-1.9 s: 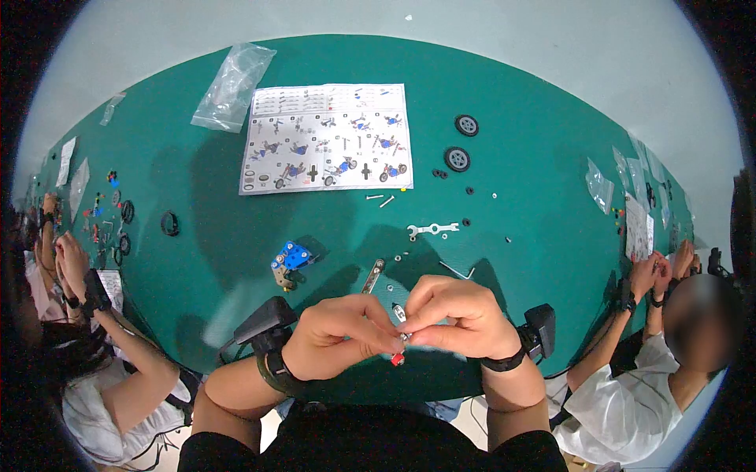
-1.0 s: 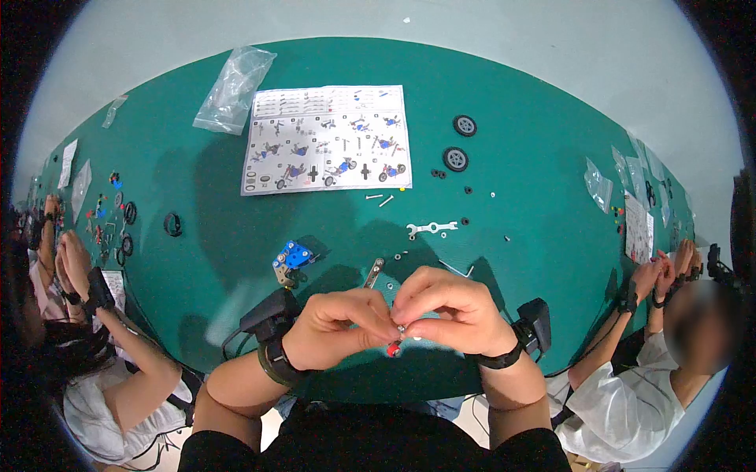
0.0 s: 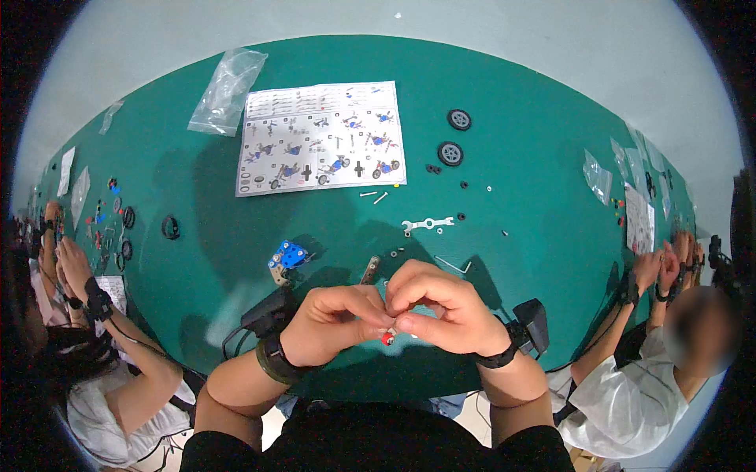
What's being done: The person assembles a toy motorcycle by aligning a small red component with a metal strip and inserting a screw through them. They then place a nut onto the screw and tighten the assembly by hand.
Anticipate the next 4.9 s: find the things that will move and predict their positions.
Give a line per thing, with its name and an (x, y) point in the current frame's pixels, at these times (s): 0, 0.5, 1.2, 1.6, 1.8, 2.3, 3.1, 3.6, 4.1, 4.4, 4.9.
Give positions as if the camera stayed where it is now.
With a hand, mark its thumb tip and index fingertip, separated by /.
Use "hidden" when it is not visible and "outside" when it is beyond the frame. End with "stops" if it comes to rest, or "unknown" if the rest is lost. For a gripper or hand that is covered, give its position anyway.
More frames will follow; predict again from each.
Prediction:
metal bracket assembly with red piece: (389, 334) (390, 332) (388, 329) (383, 324) (384, 321) (387, 310) (395, 308) (394, 311) (391, 312) (384, 305) (380, 302)
left hand: (381, 334)/(383, 327) (381, 331)/(384, 324) (379, 327)/(381, 325) (374, 323)/(374, 317) (375, 319)/(375, 314) (375, 312)/(383, 297) (384, 324)/(393, 295) (380, 327)/(395, 301) (382, 326)/(393, 297) (379, 316)/(388, 289) (380, 312)/(382, 287)
right hand: (399, 325)/(398, 313) (397, 321)/(401, 312) (398, 319)/(400, 310) (400, 315)/(400, 306) (396, 312)/(398, 303) (396, 302)/(389, 293) (397, 300)/(392, 292) (397, 305)/(393, 297) (393, 307)/(391, 296) (395, 301)/(394, 289) (397, 298)/(397, 285)

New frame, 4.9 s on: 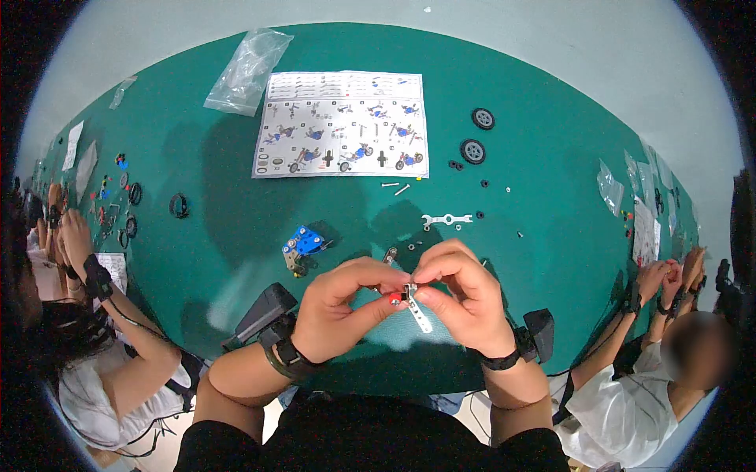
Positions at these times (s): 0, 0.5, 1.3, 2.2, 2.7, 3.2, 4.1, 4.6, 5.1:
metal bracket assembly with red piece: (402, 295) (404, 297) (404, 296) (409, 301) (409, 310) (413, 321) (408, 316) (410, 315) (409, 308)
left hand: (400, 305)/(406, 280) (400, 305)/(406, 282) (404, 308)/(408, 282) (394, 304)/(405, 281) (398, 310)/(402, 295) (399, 320)/(402, 312) (400, 313)/(399, 304) (401, 312)/(400, 302) (400, 307)/(406, 297)
right hand: (419, 292)/(421, 279) (420, 294)/(422, 281) (421, 295)/(422, 281) (418, 297)/(418, 285) (417, 301)/(416, 291) (420, 313)/(416, 302) (415, 306)/(415, 288) (415, 303)/(414, 286) (416, 298)/(416, 287)

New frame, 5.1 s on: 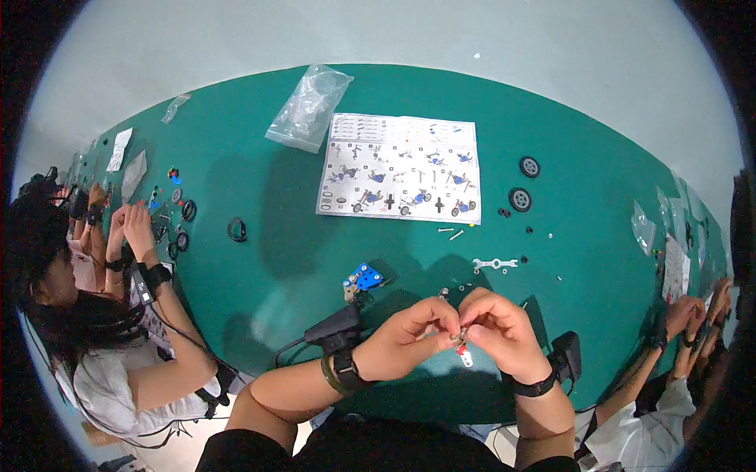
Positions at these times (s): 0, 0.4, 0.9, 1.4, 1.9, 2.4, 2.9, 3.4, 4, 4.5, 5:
metal bracket assembly with red piece: (459, 342) (458, 337) stops
left hand: (451, 341)/(457, 333) (451, 338)/(454, 328) (451, 330)/(460, 313) (449, 327)/(455, 317) stops
right hand: (466, 334)/(467, 324) (462, 329)/(462, 319) (464, 326)/(464, 313) stops

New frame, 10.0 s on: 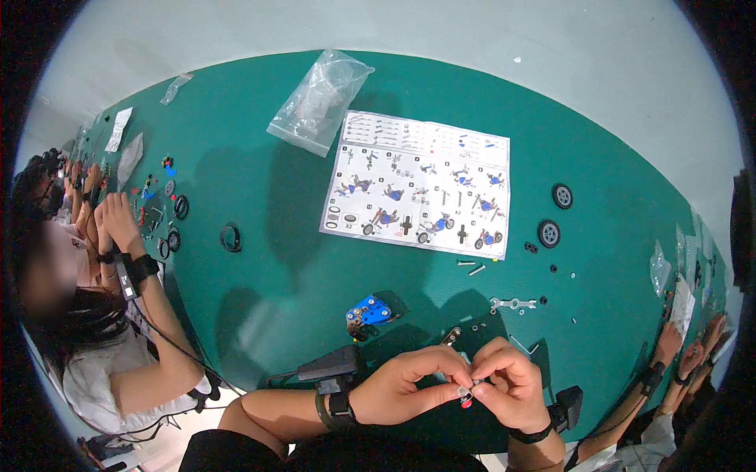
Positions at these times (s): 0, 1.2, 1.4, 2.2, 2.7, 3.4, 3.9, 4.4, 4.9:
metal bracket assembly with red piece: (465, 395) (466, 388) (466, 388) (467, 388) (467, 389) (468, 395) (467, 406) (471, 396) (493, 394)
left hand: (458, 394)/(468, 383) (456, 388)/(465, 377) (457, 389)/(465, 377) (457, 389)/(464, 379) (456, 389)/(462, 382) (459, 394)/(465, 389) (458, 403)/(467, 398) (463, 395)/(467, 390) (488, 392)/(494, 384)
right hand: (471, 393)/(476, 377) (476, 392)/(478, 376) (476, 392)/(479, 377) (477, 392)/(480, 376) (476, 392)/(479, 377) (478, 392)/(479, 379) (476, 404)/(482, 396) (481, 395)/(485, 387) (502, 386)/(511, 376)

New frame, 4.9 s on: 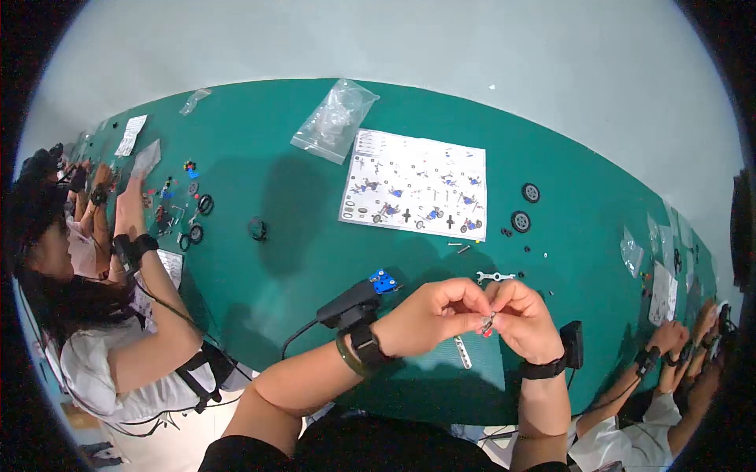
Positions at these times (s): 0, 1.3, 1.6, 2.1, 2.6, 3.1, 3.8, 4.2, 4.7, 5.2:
metal bracket assembly with red piece: (487, 326) (472, 319) (471, 318) (469, 317) (469, 309) (467, 309) (470, 314) (472, 318) (473, 318) (473, 312)
small silver nut: (545, 255) (545, 255) (545, 255) (545, 255) (545, 255) (545, 255) (545, 255) (545, 255) (545, 253) (479, 301)
left hand: (482, 322)/(486, 315) (464, 316)/(470, 311) (464, 316)/(468, 310) (462, 313)/(467, 307) (463, 308)/(466, 302) (461, 308)/(463, 300) (466, 311)/(466, 305) stops
right hand: (493, 320)/(498, 311) (475, 320)/(483, 308) (474, 319)/(482, 308) (473, 313)/(479, 305) (477, 304)/(479, 296) (508, 299)/(509, 290) (558, 294)/(561, 289) (556, 277)/(561, 273) (549, 259)/(552, 255) (490, 299)/(494, 292)

